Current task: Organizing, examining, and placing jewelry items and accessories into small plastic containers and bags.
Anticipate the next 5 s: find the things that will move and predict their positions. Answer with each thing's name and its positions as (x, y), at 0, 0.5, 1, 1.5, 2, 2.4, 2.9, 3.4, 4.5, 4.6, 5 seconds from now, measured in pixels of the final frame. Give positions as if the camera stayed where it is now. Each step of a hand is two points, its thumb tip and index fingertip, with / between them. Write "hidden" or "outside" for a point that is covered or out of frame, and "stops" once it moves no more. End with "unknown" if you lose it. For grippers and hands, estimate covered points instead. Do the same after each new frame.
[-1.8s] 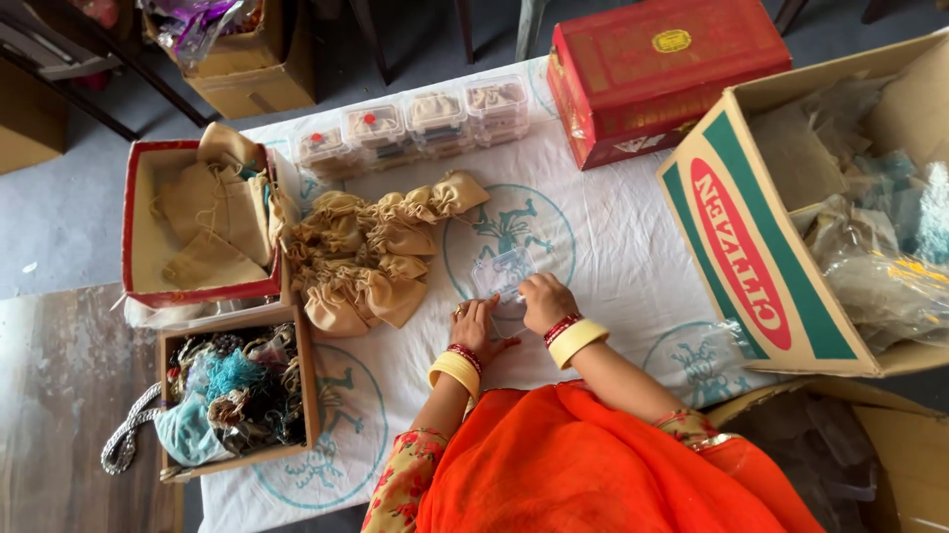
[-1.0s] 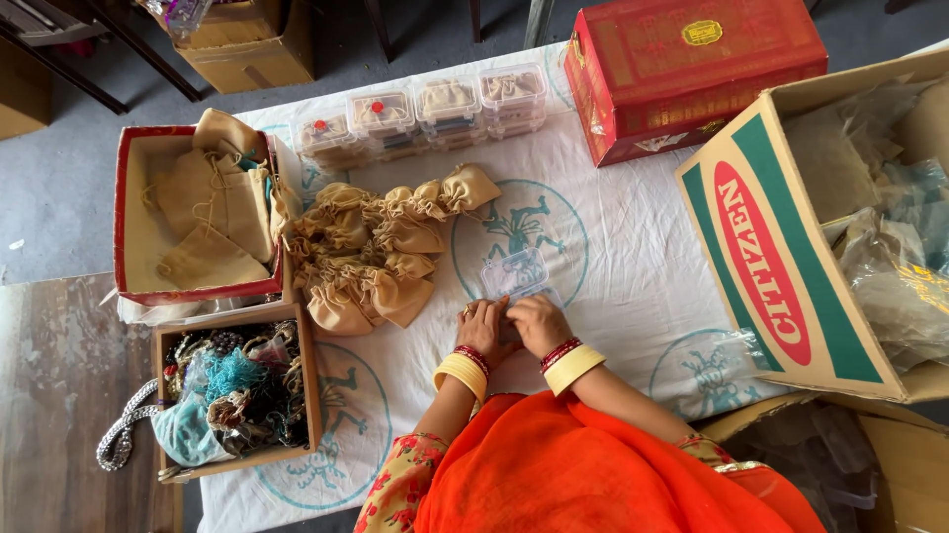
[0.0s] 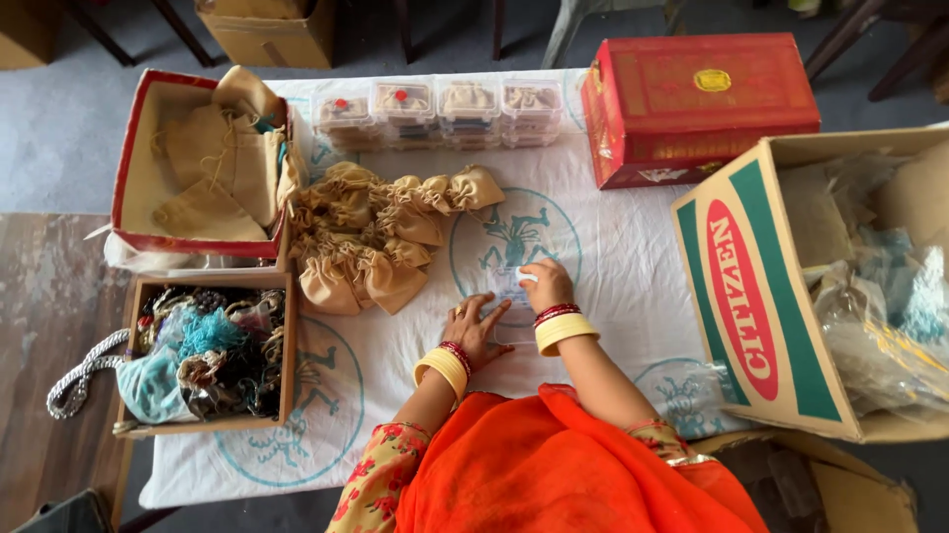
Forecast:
small clear plastic container with hinged lid: (509, 293) (522, 295) (519, 291) (529, 295) (534, 294) (522, 302) (517, 307) (521, 306) (527, 324) (521, 323) (539, 320)
small white wiping cloth: (525, 277) (540, 276) (539, 278) (550, 282) (556, 291) (519, 294) (518, 299) (529, 303) (547, 311) (527, 314) (575, 310)
right hand: (522, 280)/(521, 269) (546, 281)/(540, 271) (542, 287)/(536, 274) (555, 293)/(541, 286) (564, 299)/(551, 294) (527, 296)/(517, 290) (523, 302)/(514, 290) (528, 311)/(521, 301) (549, 317)/(548, 295) (533, 330)/(527, 308) (578, 317)/(575, 297)

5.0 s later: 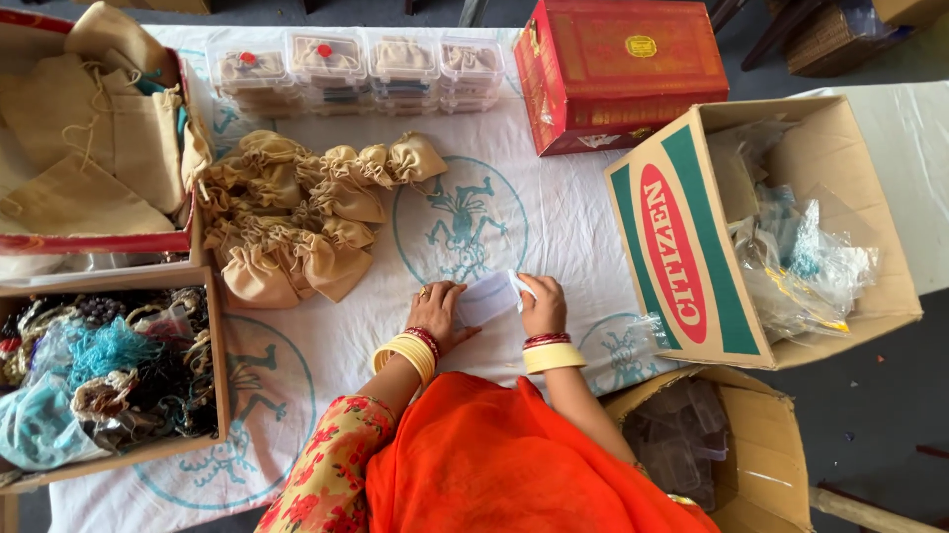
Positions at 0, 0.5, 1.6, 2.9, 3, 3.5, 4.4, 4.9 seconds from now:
small white wiping cloth: (520, 287) (512, 282) (512, 282) (492, 331) (526, 326) (489, 300) (516, 280) (519, 285)
left hand: (476, 329)/(460, 283) (476, 330)/(460, 284) (477, 331)/(459, 284) (476, 325)/(472, 279) (469, 305)/(464, 292) (474, 330)/(464, 280) (481, 329)/(469, 283) (482, 330)/(470, 286)
right hand: (524, 293)/(520, 274) (511, 288)/(507, 273) (507, 286)/(512, 272) (493, 336)/(497, 325) (524, 328)/(529, 318) (488, 313)/(490, 300) (514, 291)/(512, 278) (519, 294)/(519, 279)

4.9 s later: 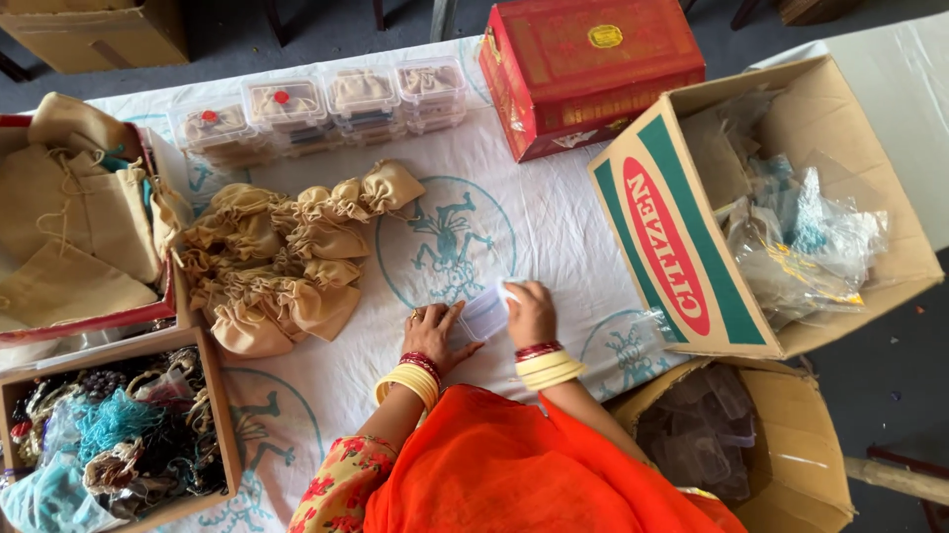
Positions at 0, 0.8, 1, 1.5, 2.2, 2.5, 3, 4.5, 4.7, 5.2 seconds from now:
small clear plastic container with hinged lid: (486, 311) (490, 310) (486, 314) (489, 311) (491, 302) (496, 299) (474, 289) (468, 293) (482, 331) (500, 320)
small white wiping cloth: (509, 293) (472, 323) (511, 302) (515, 308) (534, 323) (510, 355) (517, 348) (468, 318) (482, 308) (492, 311)
left hand: (478, 344)/(460, 301) (471, 346)/(460, 299) (476, 346)/(459, 303) (478, 343)/(463, 300) (486, 344)/(487, 299) (488, 329)/(484, 306) (441, 280)/(438, 271) (431, 300)/(460, 243) (464, 316)/(482, 253) (476, 320)/(494, 255)
right hand: (510, 302)/(508, 287) (479, 338)/(469, 327) (512, 314)/(503, 302) (527, 321)/(515, 310) (555, 327)/(550, 309) (517, 357)/(510, 314) (519, 354)/(506, 329) (476, 334)/(466, 324) (494, 310)/(489, 301) (487, 340)/(481, 332)

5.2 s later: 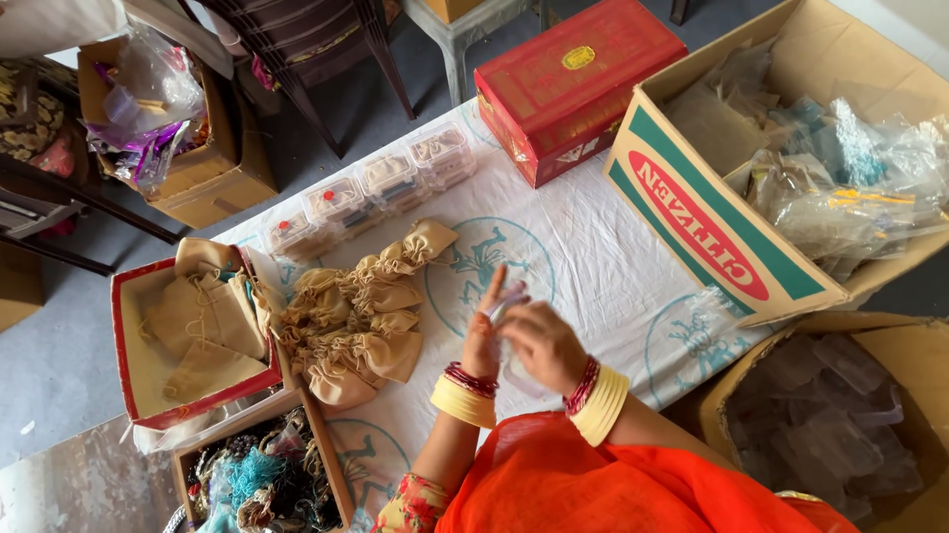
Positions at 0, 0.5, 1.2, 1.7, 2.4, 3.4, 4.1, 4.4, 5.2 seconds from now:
small clear plastic container with hinged lid: (512, 320) (494, 325) (484, 343) (542, 349) (571, 321) (479, 303) (483, 306) (482, 312) (458, 336)
small white wiping cloth: (504, 314) (504, 336) (537, 344) hidden hidden (598, 338) (605, 373) (596, 364) (590, 338)
left hand: (480, 321)/(501, 268) (445, 325)/(498, 265) (432, 331)/(482, 259) (485, 331)/(549, 297) (537, 354)/(531, 278) (445, 322)/(491, 273) (511, 310)/(489, 286) (509, 320)/(471, 290) (420, 366)/(389, 365)
right hand: (507, 341)/(497, 334) (513, 360)/(497, 355) (551, 356)/(541, 354) (531, 346)/(527, 341) (535, 336)/(550, 313) (593, 328)/(583, 318) (605, 365)/(605, 350) (597, 358)/(597, 344) (536, 377)/(518, 338)

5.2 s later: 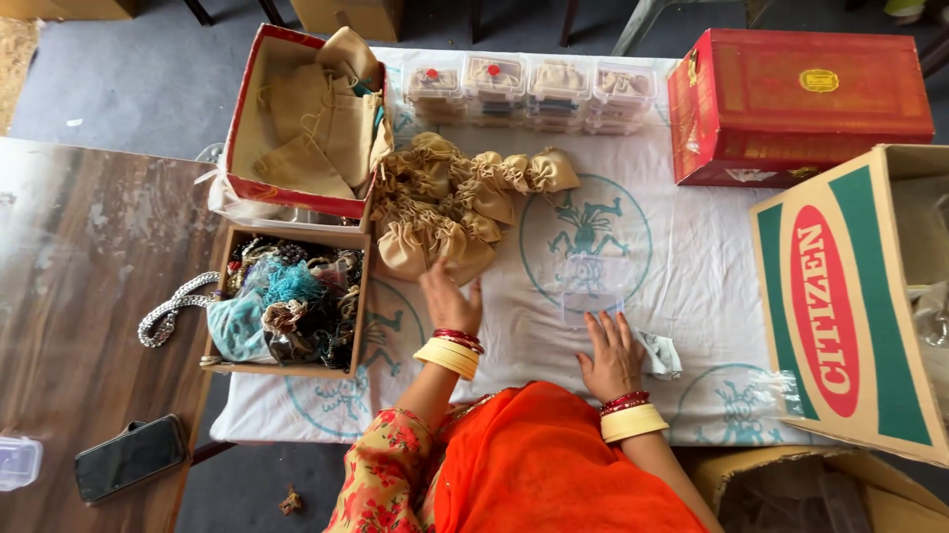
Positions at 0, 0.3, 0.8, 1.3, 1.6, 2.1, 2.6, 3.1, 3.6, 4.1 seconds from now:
small clear plastic container with hinged lid: (593, 287) (593, 287) (593, 287) (593, 287) (593, 287) (593, 287) (593, 287) (582, 286) (589, 304) (596, 313)
beige drawstring pouch: (466, 258) (472, 251) (527, 293) (612, 315) (587, 316) (583, 314) (581, 312) (579, 311) (585, 310) (597, 317)
left hand: (483, 281)/(458, 263) (469, 259)/(441, 253) (505, 285)/(499, 284) (598, 323)/(601, 302) (569, 335)/(577, 324) (577, 332)/(567, 304) (570, 318)/(570, 298) (568, 324)/(574, 303) (572, 319)/(570, 275) (557, 318)/(573, 313)
right hand: (578, 355)/(588, 313) (576, 352)/(586, 313) (586, 337)/(596, 314) (631, 323)/(629, 304) (607, 349)/(595, 326) (599, 325)/(615, 310) (605, 319)/(598, 302) (600, 321)/(592, 300) (607, 311)/(622, 307) (640, 337)/(636, 307)

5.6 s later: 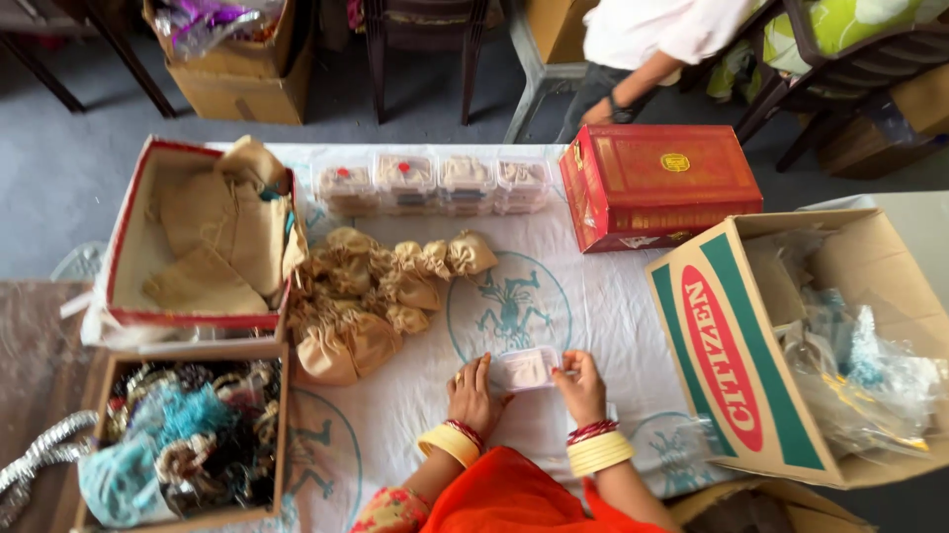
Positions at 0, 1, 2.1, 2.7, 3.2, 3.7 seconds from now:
small clear plastic container with hinged lid: (522, 370) (474, 166) stops
beige drawstring pouch: (522, 372) (469, 167) (477, 170) stops
left hand: (514, 398)/(493, 356) (521, 401)/(493, 367) (515, 396)/(490, 364) (506, 400)/(495, 368) (515, 394)/(501, 361) (495, 387)/(474, 356)
right hand: (554, 370)/(565, 353) (478, 193)/(476, 167) (495, 255)/(489, 214) (471, 222)/(459, 187) (481, 262)/(484, 229) (630, 464)/(655, 449)

